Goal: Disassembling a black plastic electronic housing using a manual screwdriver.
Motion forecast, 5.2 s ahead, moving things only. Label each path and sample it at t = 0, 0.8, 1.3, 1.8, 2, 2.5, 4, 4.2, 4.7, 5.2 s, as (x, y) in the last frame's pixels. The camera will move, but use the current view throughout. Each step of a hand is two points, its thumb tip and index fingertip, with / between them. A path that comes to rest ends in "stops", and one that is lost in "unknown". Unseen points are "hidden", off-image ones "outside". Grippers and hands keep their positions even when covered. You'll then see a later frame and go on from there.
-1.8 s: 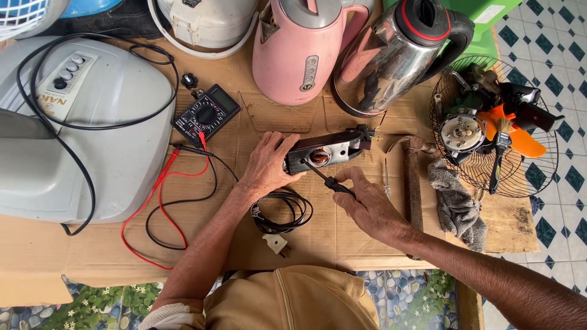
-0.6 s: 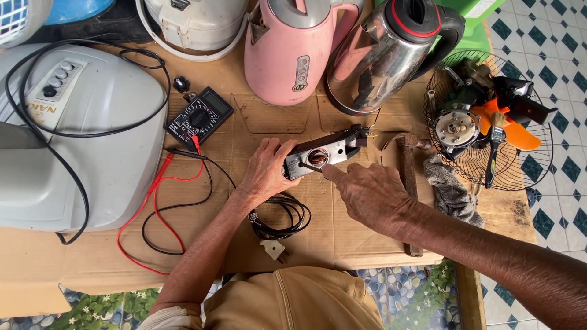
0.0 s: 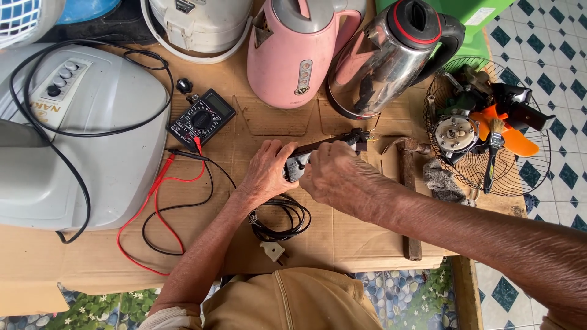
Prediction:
black-handled screwdriver: (312, 169) (313, 182) (326, 190) (328, 192) (328, 187) (308, 170) (332, 184) (330, 184) (324, 178) hidden
right hand: (338, 170)/(326, 168) (342, 194)/(329, 186) (342, 206)/(343, 186) (343, 207)/(333, 183) (349, 196)/(329, 178) (331, 171)/(327, 170) (341, 188)/(345, 199) (332, 187)/(336, 196) (343, 190)/(336, 176) (323, 166)/(330, 165)

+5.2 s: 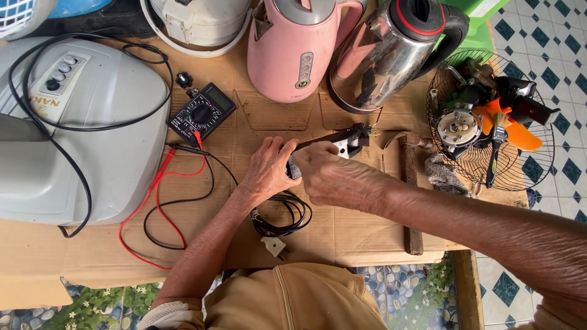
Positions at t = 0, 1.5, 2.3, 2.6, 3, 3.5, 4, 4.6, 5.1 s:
black-handled screwdriver: hidden (336, 187) (333, 179) (324, 170) (328, 172) (334, 174) (349, 189) (325, 202) (326, 202)
right hand: (326, 159)/(333, 157) (339, 192)/(335, 190) (337, 186)/(342, 186) (343, 184)/(340, 179) (336, 167)/(336, 167) (340, 173)/(329, 170) (359, 188)/(346, 177) (329, 213)/(322, 199) (331, 212)/(321, 200)

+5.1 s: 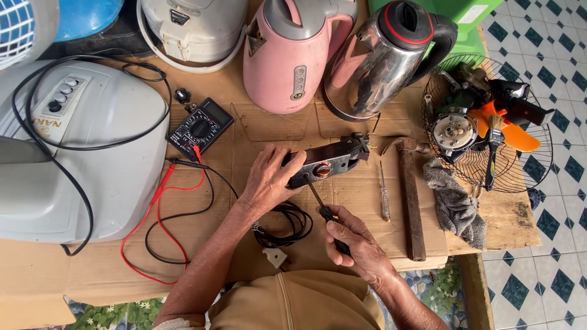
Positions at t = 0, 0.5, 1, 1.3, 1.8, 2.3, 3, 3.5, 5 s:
black-handled screwdriver: (327, 215) (334, 204) (329, 185) (315, 185) (337, 197) (325, 209) (327, 181) (330, 172) (320, 214)
right hand: (333, 224)/(322, 212) (338, 216)/(327, 201) (352, 194)/(336, 178) (338, 187)/(328, 172) (338, 205)/(331, 190) (329, 211)/(315, 207) (344, 192)/(333, 176) (330, 173)/(331, 167) (328, 214)/(308, 212)

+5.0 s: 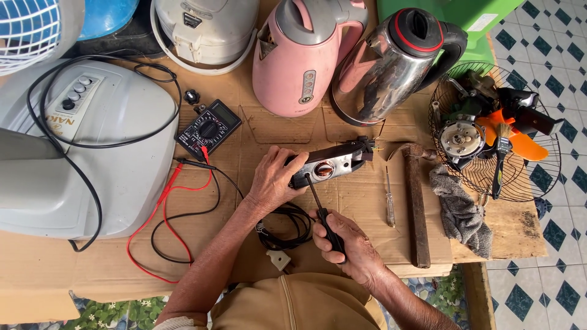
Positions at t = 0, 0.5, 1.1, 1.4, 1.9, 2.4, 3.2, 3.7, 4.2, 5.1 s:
black-handled screwdriver: (324, 216) (323, 218) (323, 215) (322, 213) (333, 204) (343, 180) (322, 152) (384, 175) (342, 210) (336, 209)
left hand: (300, 184)/(306, 154) (301, 182)/(307, 155) (301, 179)/(309, 154) (302, 179)/(307, 154) (304, 183)/(307, 156) (302, 186)/(305, 157) (300, 185)/(296, 164) (309, 183)/(303, 156) (311, 182)/(308, 156) (311, 181)/(308, 157)
right hand: (332, 216)/(312, 214) (331, 219)/(313, 215) (332, 216)/(314, 213) (321, 216)/(311, 209) (334, 213)/(329, 210) (345, 186)/(338, 172) (330, 148)/(324, 152) (387, 181)/(388, 167) (348, 211)/(339, 220) (344, 209)/(338, 207)

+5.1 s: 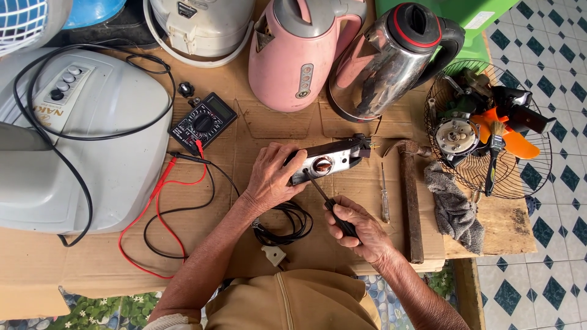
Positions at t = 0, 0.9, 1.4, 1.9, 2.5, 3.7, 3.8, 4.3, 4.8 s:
black-handled screwdriver: (331, 205) (324, 209) (336, 194) (337, 190) (338, 185) (365, 191) (364, 193) (360, 199) (371, 188)
right hand: (339, 205)/(333, 203) (330, 208)/(313, 209) (338, 195)/(334, 204) (331, 172)/(335, 171) (343, 183)/(334, 173) (374, 192)/(366, 184) (369, 194)/(361, 187) (364, 200)/(359, 193) (369, 192)/(367, 182)

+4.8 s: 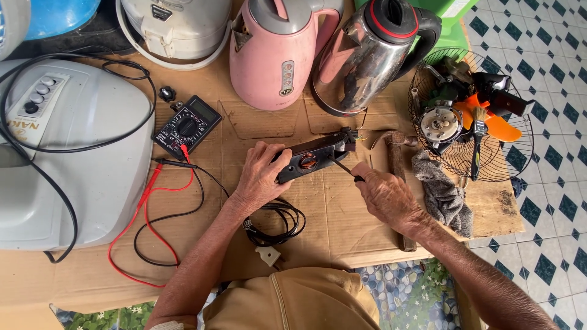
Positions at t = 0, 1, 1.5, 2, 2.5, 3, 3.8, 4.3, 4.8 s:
black housing with metal plate and copper coil: (313, 157) (309, 151) (305, 143) (305, 145) (310, 157) (306, 156) (307, 156) stops
black-handled screwdriver: (359, 180) (401, 180) (391, 177) (385, 186) stops
clear tester screwdriver: (371, 163) (371, 163) (371, 163) (392, 185) (284, 234) (279, 182) (302, 179) (299, 196) (286, 202)
left hand: (289, 173)/(290, 153) (293, 171)/(281, 144) (290, 165)/(269, 137) (295, 167)/(271, 139) (294, 175)/(278, 149) stops
right hand: (358, 184)/(356, 175) (402, 188)/(404, 174) (375, 185)/(382, 182) (380, 191)/(385, 191) (350, 191)/(344, 167) (321, 145)/(314, 140) (318, 150)/(316, 144) (309, 173)/(304, 166) (273, 187)/(280, 181)

